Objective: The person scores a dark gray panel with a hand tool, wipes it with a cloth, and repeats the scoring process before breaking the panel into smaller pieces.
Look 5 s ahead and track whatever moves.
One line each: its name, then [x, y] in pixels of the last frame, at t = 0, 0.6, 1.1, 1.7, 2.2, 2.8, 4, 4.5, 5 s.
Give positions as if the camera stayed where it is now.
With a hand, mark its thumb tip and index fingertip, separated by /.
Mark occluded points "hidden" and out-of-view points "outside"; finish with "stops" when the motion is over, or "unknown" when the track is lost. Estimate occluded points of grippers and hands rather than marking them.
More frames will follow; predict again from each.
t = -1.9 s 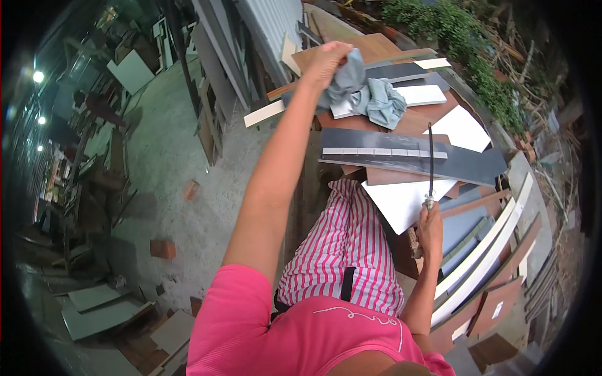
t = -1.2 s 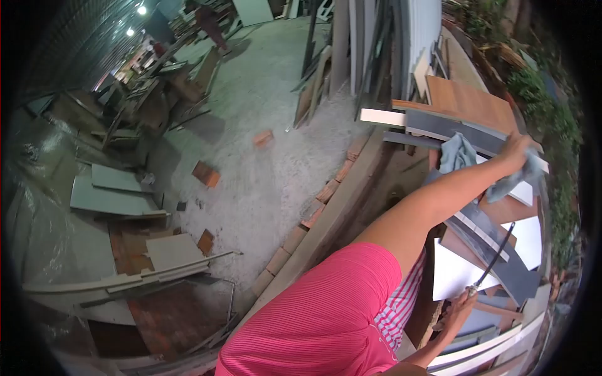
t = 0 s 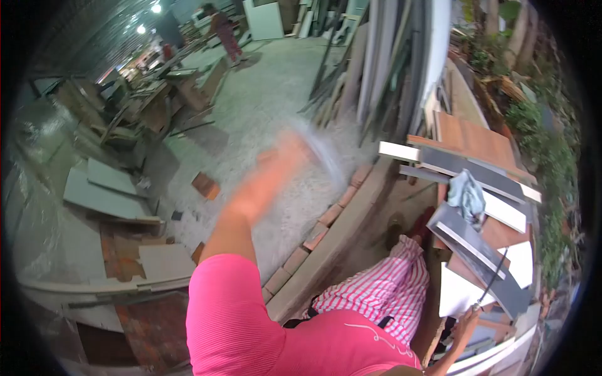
hand saw blade with wrapped handle: [488, 288] [484, 292] [484, 294] [483, 294] [494, 276] [494, 275] [485, 291] [491, 279] [496, 271]
left hand: [301, 137]/[292, 136] [412, 293]/[415, 282] [476, 258]/[477, 248] [481, 264]/[481, 253] [483, 265]/[484, 258] stops
right hand: [471, 308]/[475, 305] [470, 307]/[475, 304] [470, 309]/[476, 304] [468, 310]/[477, 305] [482, 292]/[486, 292] [481, 292]/[486, 290] [472, 307]/[474, 308] [479, 295]/[481, 295] [485, 286]/[486, 287]

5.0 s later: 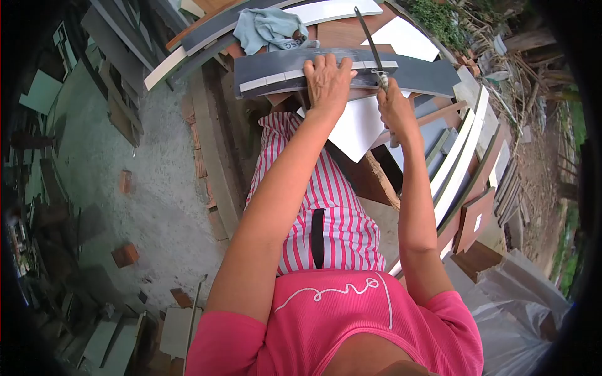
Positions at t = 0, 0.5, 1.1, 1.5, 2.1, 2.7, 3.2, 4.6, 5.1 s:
hand saw blade with wrapped handle: [379, 66] [386, 85] [383, 78] [388, 111] [385, 77] [384, 71] [392, 113] [387, 92] [389, 98]
right hand: [380, 90]/[385, 90] [388, 110]/[390, 108] [383, 105]/[388, 101] [389, 141]/[394, 134] [384, 102]/[388, 102] [382, 95]/[389, 96] [393, 138]/[398, 135] [389, 120]/[394, 117] [390, 123]/[394, 121]

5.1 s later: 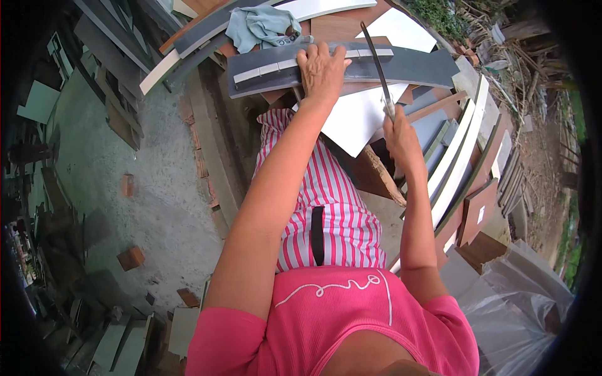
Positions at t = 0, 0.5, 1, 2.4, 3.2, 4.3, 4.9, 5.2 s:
hand saw blade with wrapped handle: [386, 90] [387, 105] [388, 111] [386, 95] [380, 77] [384, 89] [383, 86] [385, 101]
right hand: [387, 117]/[392, 114] [388, 135]/[391, 134] [389, 142]/[393, 137] [387, 126]/[391, 121] [379, 105]/[383, 103] [385, 118]/[389, 117] [385, 116]/[388, 115] [386, 130]/[389, 128]

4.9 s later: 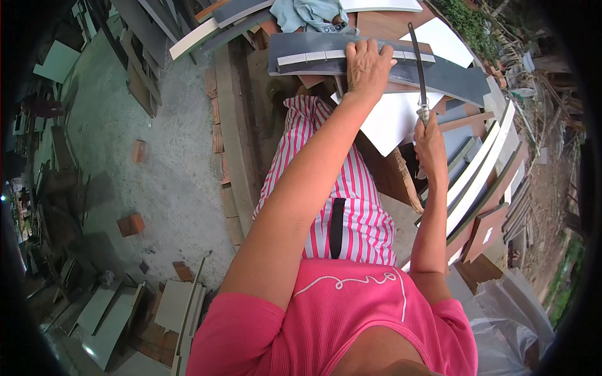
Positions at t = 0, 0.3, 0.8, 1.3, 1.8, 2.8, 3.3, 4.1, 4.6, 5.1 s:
hand saw blade with wrapped handle: [422, 92] [422, 107] [422, 102] [421, 87] [421, 91] [423, 105] [423, 106] [421, 88] [422, 100] [422, 100]
right hand: [420, 122]/[423, 121] [419, 135]/[421, 133] [419, 130]/[421, 130] [416, 115]/[419, 112] [418, 121]/[420, 122] [418, 136]/[423, 132] [418, 133]/[422, 132] [418, 118]/[420, 114] [418, 127]/[420, 124] [417, 127]/[420, 125]

